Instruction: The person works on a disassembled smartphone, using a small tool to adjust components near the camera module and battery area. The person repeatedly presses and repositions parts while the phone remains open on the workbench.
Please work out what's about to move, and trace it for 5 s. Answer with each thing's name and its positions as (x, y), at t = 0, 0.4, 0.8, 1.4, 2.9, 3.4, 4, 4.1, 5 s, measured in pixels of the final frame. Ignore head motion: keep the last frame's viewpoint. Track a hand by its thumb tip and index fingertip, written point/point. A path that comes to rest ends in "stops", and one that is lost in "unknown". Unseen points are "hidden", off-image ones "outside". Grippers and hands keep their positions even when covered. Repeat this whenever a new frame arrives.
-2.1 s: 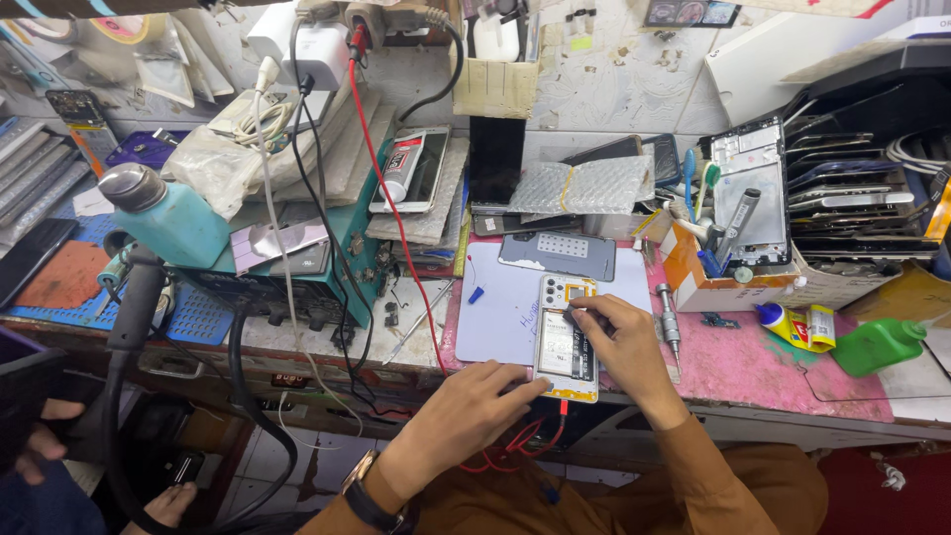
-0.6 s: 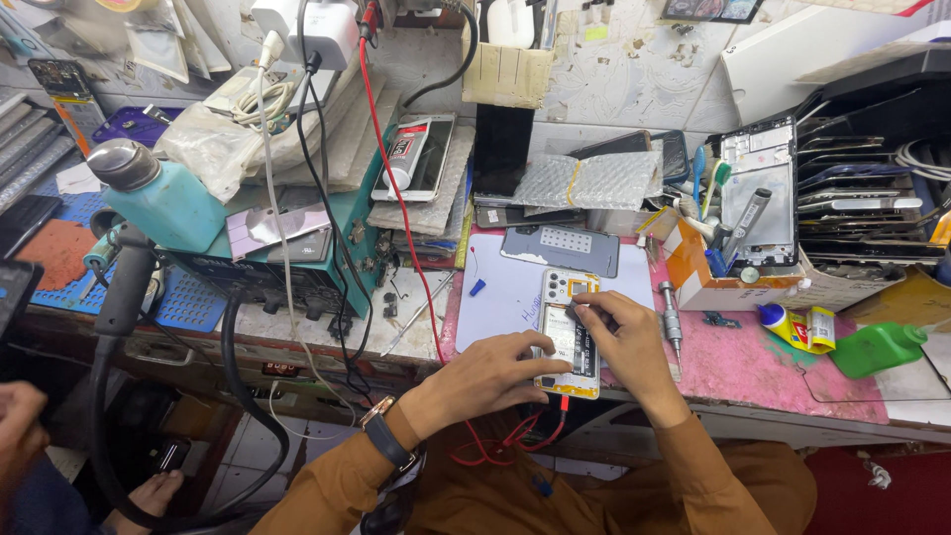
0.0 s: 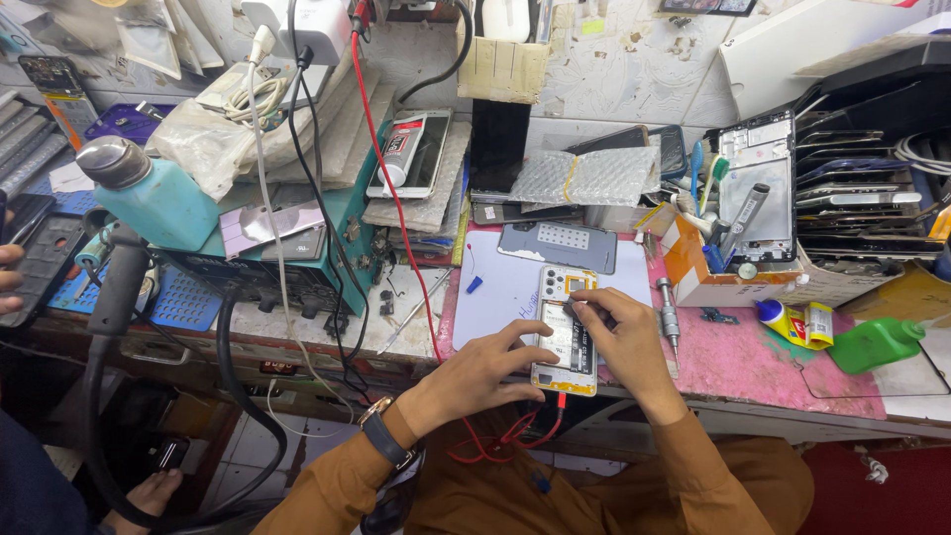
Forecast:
black flex ribbon cable with connector: (581, 334) (580, 334) (580, 336) (582, 336) (562, 365) stops
left hand: (539, 402)/(545, 368) (540, 401)/(525, 379) (541, 404)/(541, 379) (541, 403)/(528, 378) (542, 399)/(542, 321) stops
right hand: (577, 308)/(576, 295) (577, 308)/(576, 295) (578, 309)/(575, 296) (582, 309)/(580, 295) (578, 404)/(556, 374) (584, 400)/(560, 369) stops

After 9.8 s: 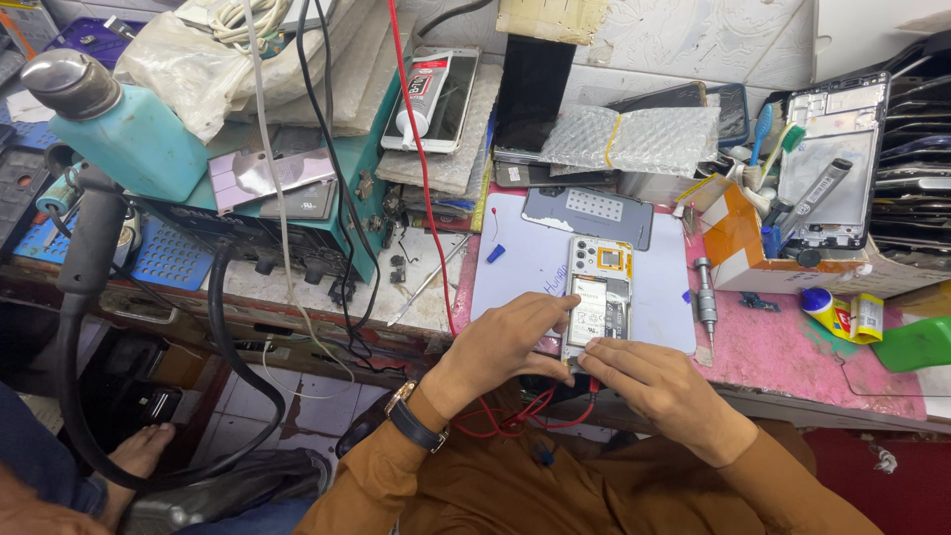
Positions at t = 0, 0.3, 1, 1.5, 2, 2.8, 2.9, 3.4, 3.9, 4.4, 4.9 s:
black flex ribbon cable with connector: (584, 352) (585, 352) (583, 348) (579, 347) (581, 348) (584, 351) (582, 349) (583, 347) (586, 348) (610, 335) (627, 326)
left hand: (574, 384)/(577, 300) (575, 384)/(578, 298) (575, 382)/(577, 297) (574, 383)/(577, 297) (574, 384)/(577, 298) (572, 382)/(576, 297) (571, 382)/(576, 298) (574, 380)/(576, 296) (574, 383)/(576, 298) (573, 387)/(572, 320) (561, 369)/(573, 353)
right hand: (613, 383)/(589, 355) (611, 381)/(587, 353) (610, 380)/(586, 348) (605, 381)/(582, 350) (608, 382)/(584, 351) (607, 381)/(584, 351) (609, 382)/(585, 353) (607, 380)/(586, 351) (607, 374)/(586, 348) (619, 338)/(613, 317) (640, 313)/(639, 298)

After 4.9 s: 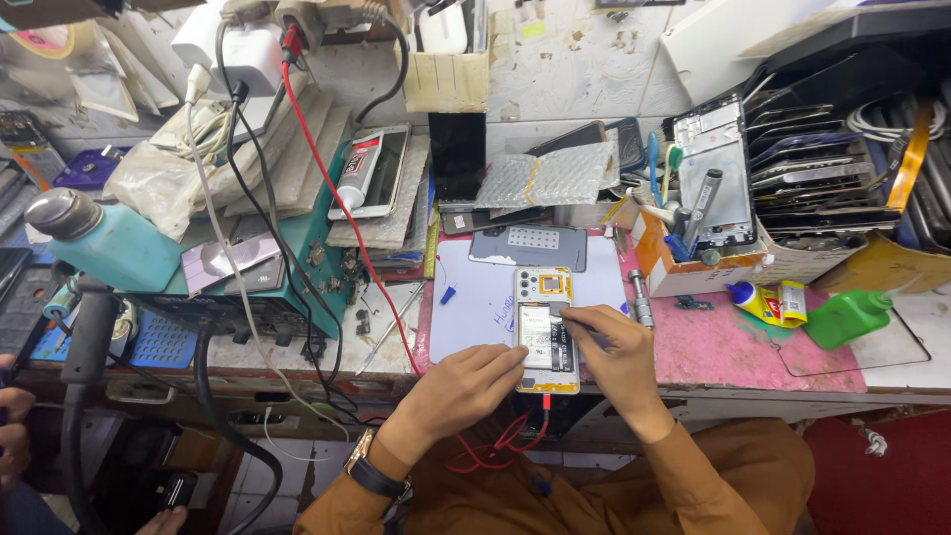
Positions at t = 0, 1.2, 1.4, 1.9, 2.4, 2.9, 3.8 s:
left hand: (507, 385)/(515, 368) (503, 453)/(489, 445) (515, 419)/(507, 380) (542, 397)/(512, 326) (503, 353)/(503, 336) (502, 353)/(506, 345) (493, 380)/(484, 382)

